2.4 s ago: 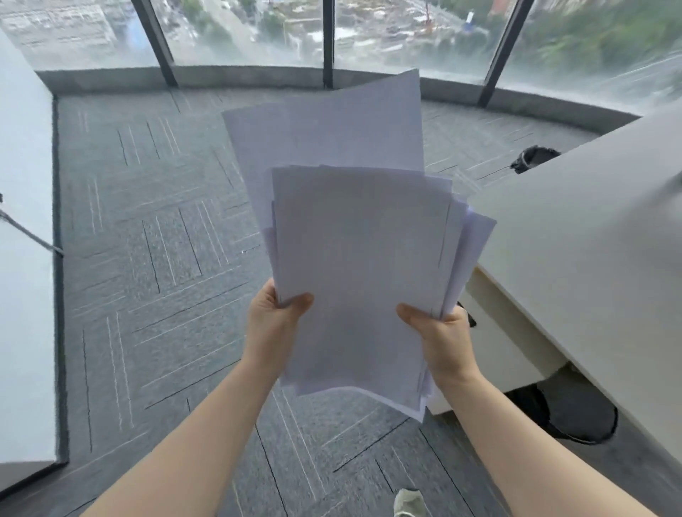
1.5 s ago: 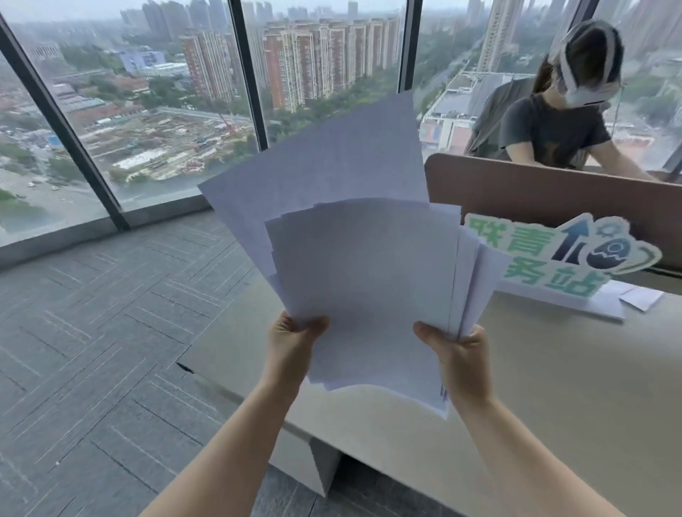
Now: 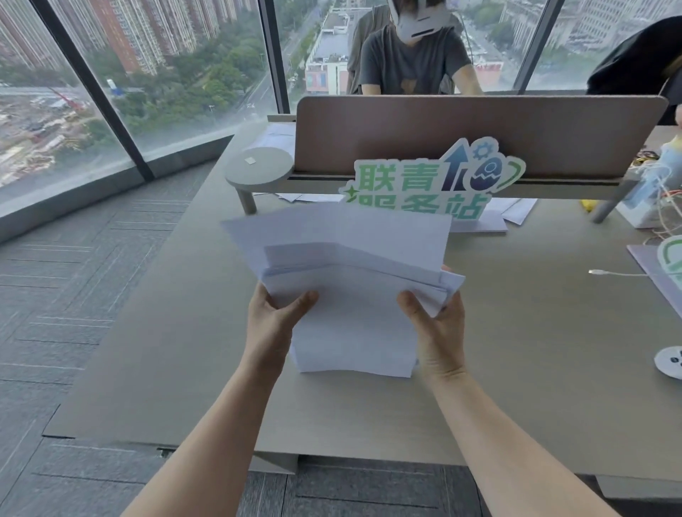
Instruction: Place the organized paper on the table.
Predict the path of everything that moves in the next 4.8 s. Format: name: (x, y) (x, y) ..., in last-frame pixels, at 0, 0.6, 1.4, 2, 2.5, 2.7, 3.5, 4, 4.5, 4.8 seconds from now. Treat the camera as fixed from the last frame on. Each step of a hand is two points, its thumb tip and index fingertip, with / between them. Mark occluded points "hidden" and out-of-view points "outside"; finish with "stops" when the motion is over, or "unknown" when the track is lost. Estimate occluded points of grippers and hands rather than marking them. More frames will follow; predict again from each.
stack of white paper sheets: (350, 293) (351, 294) (362, 308) (373, 285) (353, 296) (351, 296) (338, 307) (341, 321) stops
left hand: (318, 295)/(301, 269) (316, 303)/(305, 281) (315, 292)/(315, 285) (324, 296)/(320, 282) (321, 330)/(317, 315) (322, 330)/(316, 323) (309, 294)/(307, 299) (324, 301)/(324, 303) (332, 305)/(334, 304) (336, 306)/(332, 305)
right hand: (402, 290)/(420, 262) (436, 227)/(435, 231) (453, 250)/(450, 252) (426, 279)/(434, 264) (398, 297)/(398, 284) (399, 299)/(397, 289) (427, 313)/(471, 281) (426, 317)/(428, 303) (416, 326)/(411, 300) (395, 323)/(395, 316)

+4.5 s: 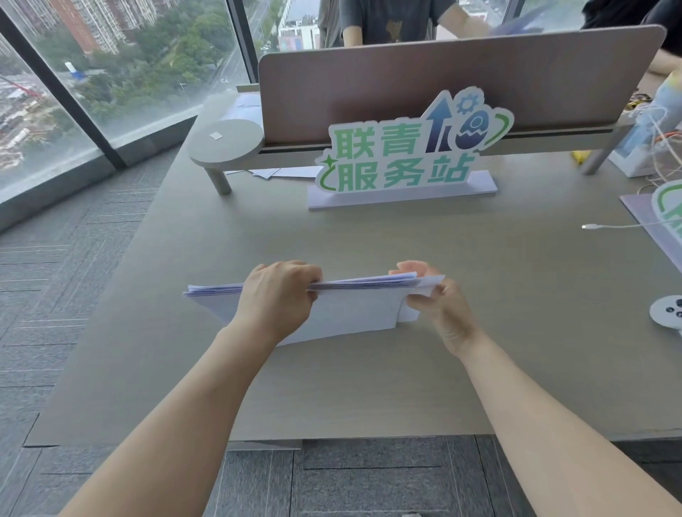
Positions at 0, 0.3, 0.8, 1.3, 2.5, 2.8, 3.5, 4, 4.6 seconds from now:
stack of white paper sheets: (322, 306) (323, 306) (330, 309) (329, 303) (326, 290) (330, 279) (335, 282) (333, 286) (284, 290)
left hand: (313, 286)/(315, 284) (317, 287)/(313, 286) (245, 297)/(216, 257) (260, 303)/(260, 288) (246, 259)/(247, 254) (267, 272)/(256, 254) (271, 288)/(268, 273) (269, 299)/(267, 287) (227, 311)/(226, 292)
right hand: (405, 300)/(397, 273) (383, 299)/(381, 292) (404, 297)/(401, 286) (400, 294)/(397, 284) (418, 255)/(407, 252) (396, 273)/(405, 253) (399, 290)/(395, 283) (394, 304)/(389, 298) (362, 267)/(358, 258)

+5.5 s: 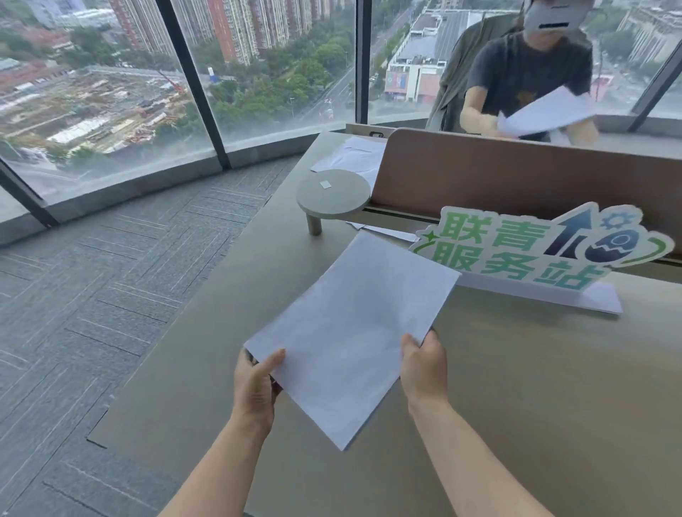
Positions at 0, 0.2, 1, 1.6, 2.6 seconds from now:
stack of white paper sheets: (354, 333) (343, 331) (263, 312) (266, 311) (269, 313)
left hand: (287, 354)/(275, 335) (266, 336)/(266, 329) (214, 320)/(218, 317) (220, 321)/(224, 322) (217, 320)/(220, 316)
right hand: (407, 342)/(400, 339) (396, 335)/(387, 322) (306, 301)/(307, 310) (307, 299)/(312, 310) (316, 318)/(316, 320)

